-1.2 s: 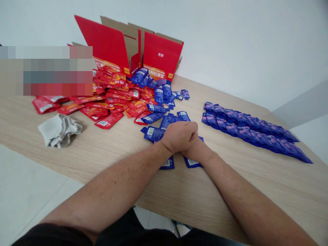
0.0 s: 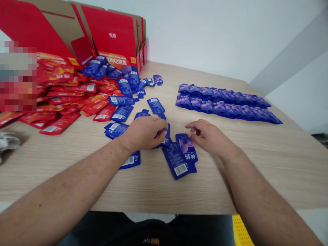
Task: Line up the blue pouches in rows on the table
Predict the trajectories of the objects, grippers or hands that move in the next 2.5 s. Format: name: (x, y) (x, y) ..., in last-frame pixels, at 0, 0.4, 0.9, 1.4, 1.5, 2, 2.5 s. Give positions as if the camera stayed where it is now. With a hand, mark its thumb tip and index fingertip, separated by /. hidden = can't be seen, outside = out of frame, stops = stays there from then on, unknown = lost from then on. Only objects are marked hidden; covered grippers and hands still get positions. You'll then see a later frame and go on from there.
blue pouch: (188, 150) (187, 150) (189, 148) (180, 139) (179, 141) (180, 134) (181, 119)
left hand: (163, 132)/(164, 131) (165, 135)/(168, 134) (172, 151)/(180, 140) (174, 139)/(182, 123) (175, 139)/(180, 131) (167, 128)/(171, 131) (166, 120)/(163, 124)
right hand: (189, 133)/(185, 129) (191, 141)/(197, 147) (191, 137)/(191, 140) (187, 134)/(186, 137) (185, 136)/(183, 140) (195, 130)/(194, 127) (179, 130)/(177, 131)

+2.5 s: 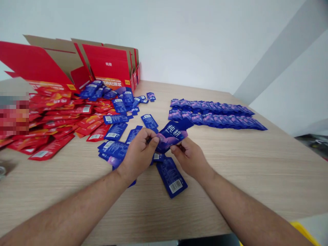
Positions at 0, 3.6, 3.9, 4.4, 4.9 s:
blue pouch: (172, 177) (172, 177) (171, 176) (182, 163) (162, 153)
left hand: (157, 137)/(155, 141) (156, 142)/(153, 145) (154, 142)/(152, 145) (157, 146)/(157, 147) (162, 138)/(160, 152)

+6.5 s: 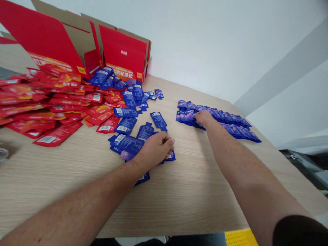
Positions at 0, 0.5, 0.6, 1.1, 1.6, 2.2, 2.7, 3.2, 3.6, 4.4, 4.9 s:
blue pouch: (170, 155) (170, 155) (170, 155) (170, 149) (175, 140) (174, 139) (173, 140) (205, 118) (200, 120) hidden hidden
blue pouch: hidden (160, 158) (160, 158) (160, 158) (160, 158) (160, 158) (160, 158) (160, 158) (160, 158) (160, 158) (167, 151)
left hand: (174, 139)/(172, 145) (169, 136)/(167, 139) (168, 141)/(167, 139) (168, 157)/(166, 140) (170, 146)/(169, 143) (167, 135)/(161, 142) (170, 133)/(164, 140) (169, 137)/(167, 141) (169, 138)/(167, 141) (150, 139)/(150, 134) (150, 140)/(150, 135)

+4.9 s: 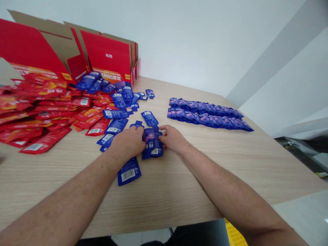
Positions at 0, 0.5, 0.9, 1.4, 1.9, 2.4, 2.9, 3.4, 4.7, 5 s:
blue pouch: (157, 147) (166, 134) (170, 127) (162, 132) (191, 110) (203, 116) hidden hidden hidden hidden
blue pouch: (149, 140) (150, 152) (150, 152) (150, 152) (150, 152) (150, 152) (150, 152) (149, 143) (162, 145) (161, 131)
left hand: (141, 139)/(142, 135) (164, 128)/(165, 134) (159, 129)/(155, 140) (151, 125)/(150, 135) (154, 125)/(156, 126) (157, 128)/(159, 129) (157, 129)/(159, 129) (144, 132)/(146, 130) (157, 140)/(157, 142) (153, 129)/(151, 130)
right hand: (160, 138)/(158, 129) (164, 136)/(158, 127) (155, 143)/(152, 134) (167, 138)/(165, 140) (195, 113)/(196, 116) (206, 117)/(206, 120) (210, 116)/(210, 118) (169, 145)/(167, 141) (168, 133)/(168, 121) (170, 129)/(170, 131)

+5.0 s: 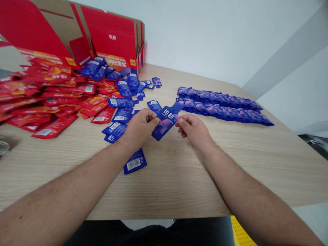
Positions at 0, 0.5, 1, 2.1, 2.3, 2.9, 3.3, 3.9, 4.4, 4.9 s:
blue pouch: (167, 120) (170, 123) (225, 102) (235, 109) hidden hidden hidden hidden hidden hidden
blue pouch: (154, 107) (154, 107) (154, 107) (154, 107) (154, 107) (154, 107) (156, 108) (159, 107) (159, 108) (161, 121)
left hand: (159, 119)/(156, 120) (165, 125)/(159, 130) (167, 125)/(164, 131) (168, 127)/(164, 133) (166, 124)/(164, 130) (147, 107)/(148, 112) (148, 109)/(150, 114) (151, 111)/(152, 117) (154, 117)/(154, 113) (157, 117)/(157, 118)
right hand: (177, 119)/(177, 121) (174, 122)/(176, 125) (229, 100)/(232, 104) (234, 107)/(231, 108) (237, 105)/(235, 106) (167, 124)/(171, 118) (158, 116)/(166, 114) (161, 115)/(166, 111) (165, 114)/(169, 105) (163, 107)/(169, 102)

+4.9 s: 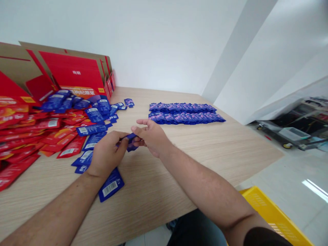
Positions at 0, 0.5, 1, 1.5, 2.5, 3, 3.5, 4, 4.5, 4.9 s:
blue pouch: (131, 141) (131, 140) (181, 118) (201, 115) hidden hidden hidden hidden hidden hidden
blue pouch: (111, 185) (111, 185) (111, 185) (111, 185) (111, 185) (111, 185) (111, 180) (127, 164) (170, 147) (199, 125)
left hand: (127, 138)/(129, 138) (124, 133)/(121, 138) (124, 136)/(123, 139) (126, 137)/(126, 143) (120, 132)/(121, 137) (106, 126)/(110, 131) (103, 125)/(108, 130) (116, 130)/(118, 136) (118, 131)/(119, 137) (121, 134)/(121, 140)
right hand: (131, 128)/(136, 122) (137, 141)/(139, 143) (185, 118)/(186, 122) (200, 114)/(202, 116) (185, 125)/(186, 124) (112, 206)/(104, 177) (107, 198)/(101, 174) (140, 168)/(139, 170) (180, 148)/(182, 151) (206, 129)/(209, 132)

